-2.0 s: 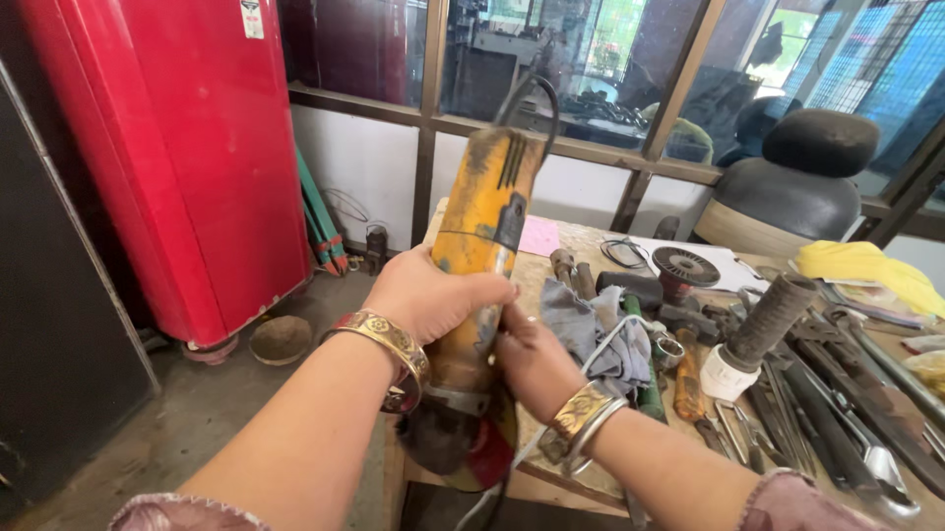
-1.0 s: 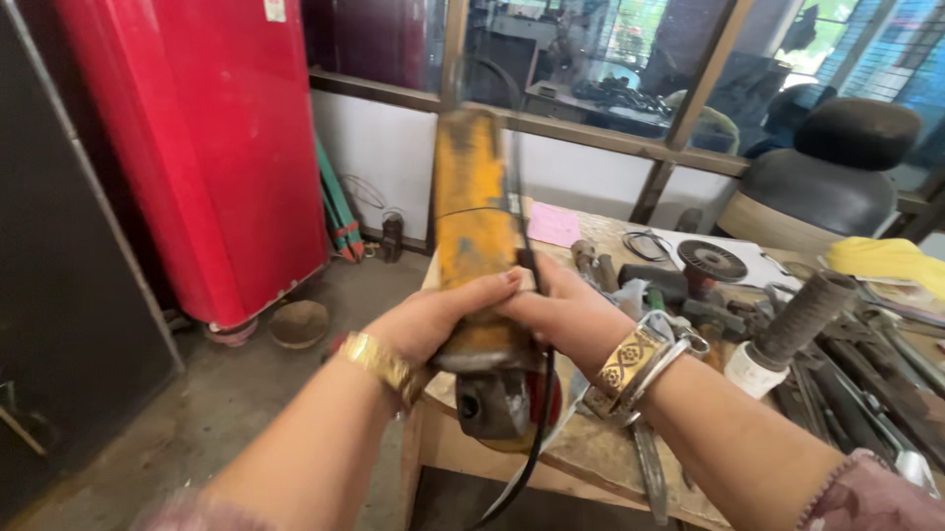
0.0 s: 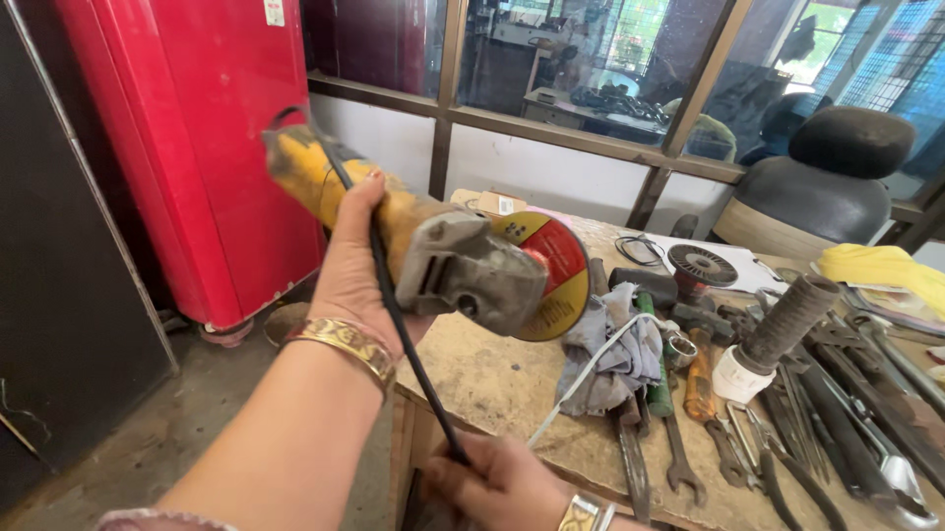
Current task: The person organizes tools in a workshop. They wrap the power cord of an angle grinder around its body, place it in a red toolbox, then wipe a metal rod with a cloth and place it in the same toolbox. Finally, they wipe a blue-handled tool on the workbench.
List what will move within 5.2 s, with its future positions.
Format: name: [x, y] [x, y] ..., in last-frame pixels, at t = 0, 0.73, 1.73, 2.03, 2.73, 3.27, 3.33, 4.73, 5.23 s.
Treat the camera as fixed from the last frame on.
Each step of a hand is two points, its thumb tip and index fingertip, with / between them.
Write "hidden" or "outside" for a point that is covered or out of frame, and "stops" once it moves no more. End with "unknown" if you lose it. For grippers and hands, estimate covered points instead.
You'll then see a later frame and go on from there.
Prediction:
yellow angle grinder with power cord: [411, 232] [373, 263] [397, 330] [409, 328] [418, 345] [382, 316] [389, 311] [433, 313] [383, 296]
left hand: [376, 171]/[426, 191] [406, 256]/[411, 263] [386, 375]/[395, 301] [394, 373]/[423, 224] [409, 396]/[436, 281] [376, 369]/[420, 253] [375, 371]/[417, 249] [416, 341]/[475, 263] [369, 340]/[406, 246]
right hand: [436, 458]/[433, 466] [528, 318]/[577, 332] [500, 198]/[517, 176] [464, 155]/[492, 151] [473, 203]/[503, 211] [621, 192]/[597, 183] [616, 199]/[599, 189] [455, 216]/[481, 187] [646, 177]/[637, 174]

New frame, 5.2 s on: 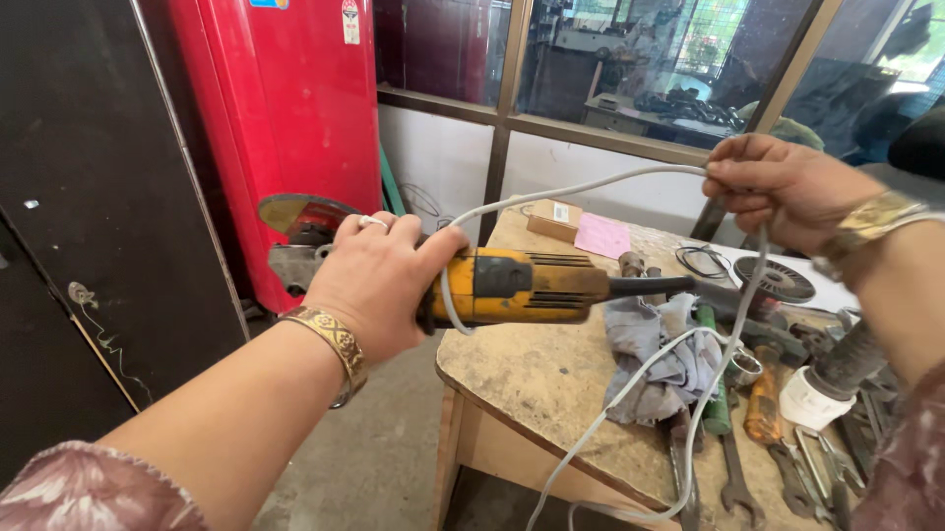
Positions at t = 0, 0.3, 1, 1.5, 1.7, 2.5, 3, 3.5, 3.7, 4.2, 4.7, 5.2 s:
yellow angle grinder with power cord: [440, 285] [477, 246] [480, 278] [463, 267] [461, 269] [490, 287] [528, 295] [480, 291] [481, 277] [498, 265] [512, 333] [511, 346]
left hand: [426, 324]/[464, 240] [473, 305]/[481, 195] [463, 304]/[502, 190] [446, 299]/[511, 225] [454, 300]/[511, 227] [499, 317]/[522, 240] [514, 330]/[582, 249] [461, 332]/[526, 246] [474, 327]/[510, 220] [505, 308]/[513, 225] [502, 361]/[542, 308] [505, 379]/[535, 296]
right hand: [706, 180]/[698, 178] [592, 306]/[584, 301] [530, 207]/[540, 202] [593, 209]/[598, 210] [664, 207]/[651, 213] [607, 292]/[620, 302] [573, 234]/[600, 232] [736, 217]/[715, 232] [755, 194]/[741, 191] [613, 374]/[607, 377] [591, 313]/[581, 300] [554, 272]/[568, 264]

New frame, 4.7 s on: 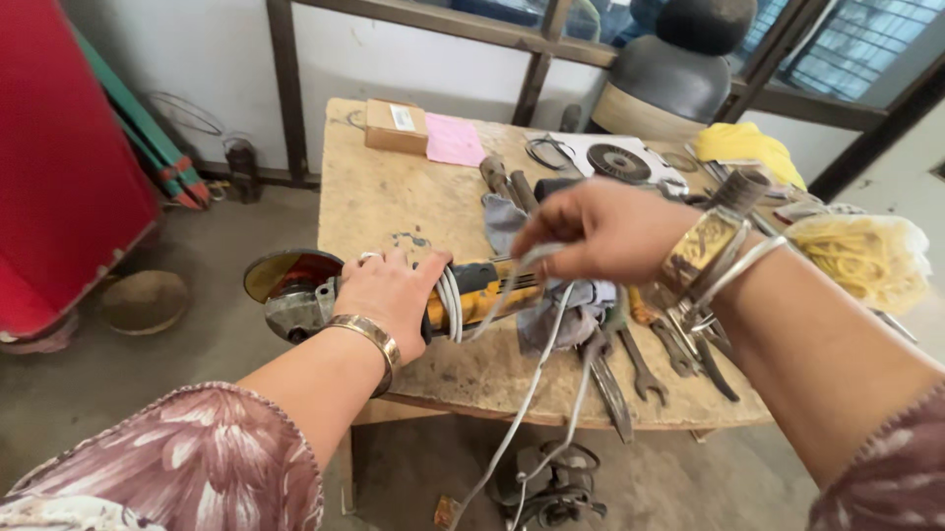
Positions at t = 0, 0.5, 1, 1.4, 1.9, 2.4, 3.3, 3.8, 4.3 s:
yellow angle grinder with power cord: [413, 299] [414, 314] [416, 315] [418, 316] [421, 318] [475, 245] [441, 218] [437, 197] [423, 212]
left hand: [411, 338]/[442, 258] [417, 353]/[429, 246] [478, 357]/[457, 282] [452, 371]/[456, 286] [452, 364]/[458, 287] [510, 291]/[505, 197] [494, 230]/[431, 173] [484, 195]/[402, 155] [457, 189]/[398, 168]
right hand: [533, 269]/[510, 250] [447, 210]/[457, 195] [447, 218]/[451, 220] [496, 251]/[497, 256] [571, 281]/[567, 292] [684, 130]/[682, 122] [508, 263]/[517, 241] [494, 235]/[501, 211] [477, 227]/[481, 218]

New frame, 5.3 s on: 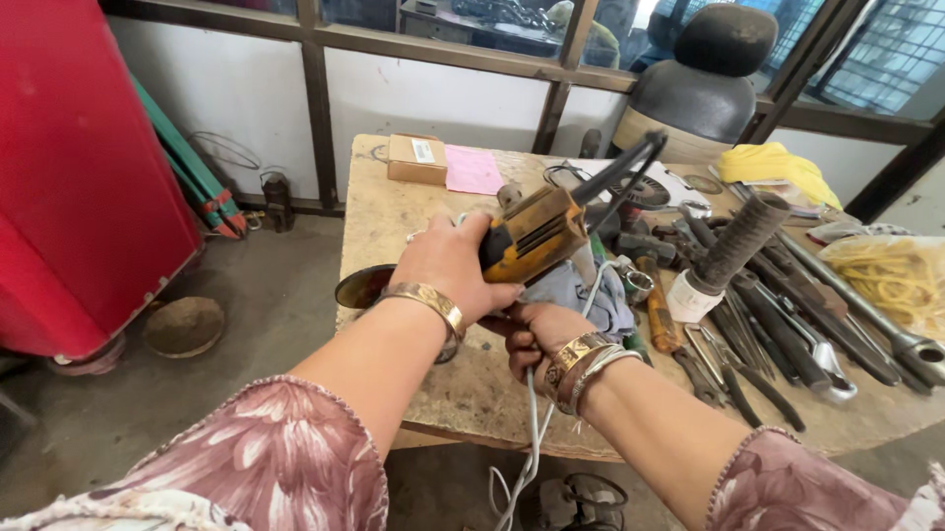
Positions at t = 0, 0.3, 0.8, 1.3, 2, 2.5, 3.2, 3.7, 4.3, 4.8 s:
yellow angle grinder with power cord: [470, 268] [481, 299] [489, 328] [485, 326] [492, 327] [485, 288] [507, 354] stops
left hand: [516, 296]/[488, 225] [529, 332]/[513, 264] [538, 360]/[532, 290] [522, 318]/[548, 266] [530, 377]/[545, 299] [532, 323]/[517, 244] [552, 429]/[551, 338] [551, 405]/[591, 329] [549, 369]/[551, 336] [539, 353]/[561, 362]
right hand: [507, 307]/[501, 311] [508, 361]/[496, 369] [570, 303]/[579, 305] [562, 266]/[594, 274] [745, 320]/[743, 308] [565, 377]/[561, 370] [580, 328]/[591, 317] [623, 352]/[648, 385] [744, 453]/[735, 466] [686, 388]/[688, 392]

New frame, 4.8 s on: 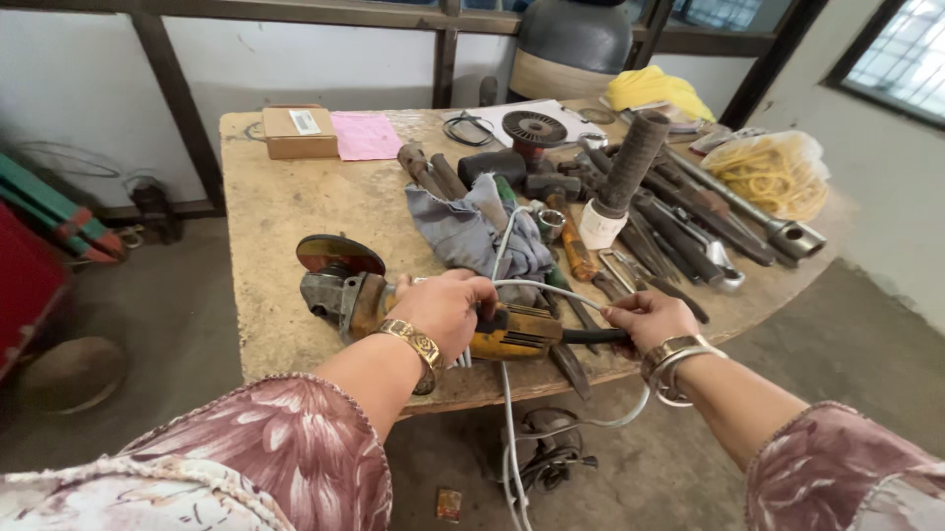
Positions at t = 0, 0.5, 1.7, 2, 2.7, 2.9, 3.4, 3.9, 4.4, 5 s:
yellow angle grinder with power cord: [431, 317] [431, 319] [430, 316] [426, 326] [430, 323] [432, 320] [432, 321] [431, 322] [422, 275] [424, 293]
left hand: [464, 310]/[488, 314] [462, 373]/[474, 299] [466, 363]/[475, 291] [490, 325]/[483, 285] [480, 303]/[483, 297] [485, 293]/[476, 296] [486, 286]/[482, 271] [470, 373]/[461, 297] [479, 303]/[443, 217] [485, 271]/[474, 227]
right hand: [607, 311]/[611, 314] [608, 313]/[616, 320] [499, 334]/[485, 332] [481, 272]/[480, 269] [598, 453]/[613, 464] [665, 441]/[665, 439] [637, 333]/[622, 324] [613, 367]/[606, 366] [488, 411]/[477, 409] [479, 235]/[494, 238]

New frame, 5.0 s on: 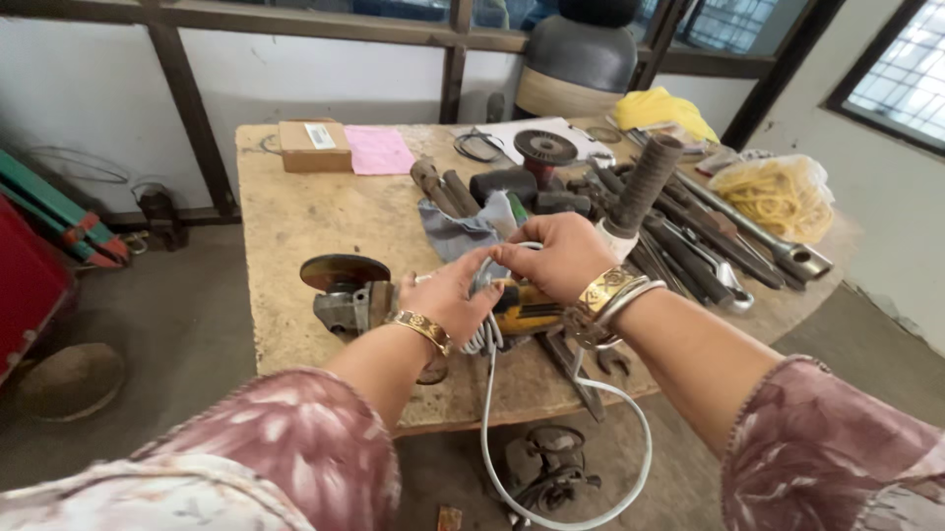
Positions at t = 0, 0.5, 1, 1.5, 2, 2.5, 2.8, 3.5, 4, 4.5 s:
yellow angle grinder with power cord: [440, 310] [446, 308] [448, 308] [442, 311] [459, 311] [432, 272] [452, 299] [446, 299] [447, 297] [454, 301]
left hand: [502, 289]/[490, 245] [485, 273]/[465, 258] [477, 275]/[474, 268] [459, 271]/[464, 267] [491, 356]/[474, 281] [484, 306]/[435, 227] [502, 328]/[467, 248] [506, 264]/[479, 263] [486, 260]/[472, 251] [485, 276]/[501, 252]
right hand: [498, 254]/[512, 257] [626, 369]/[630, 372] [632, 297]/[620, 286] [572, 366]/[562, 346] [559, 367]/[554, 348] [511, 359]/[485, 339] [557, 327]/[548, 334] [555, 339]/[517, 286] [623, 253]/[620, 227] [607, 276]/[601, 268]

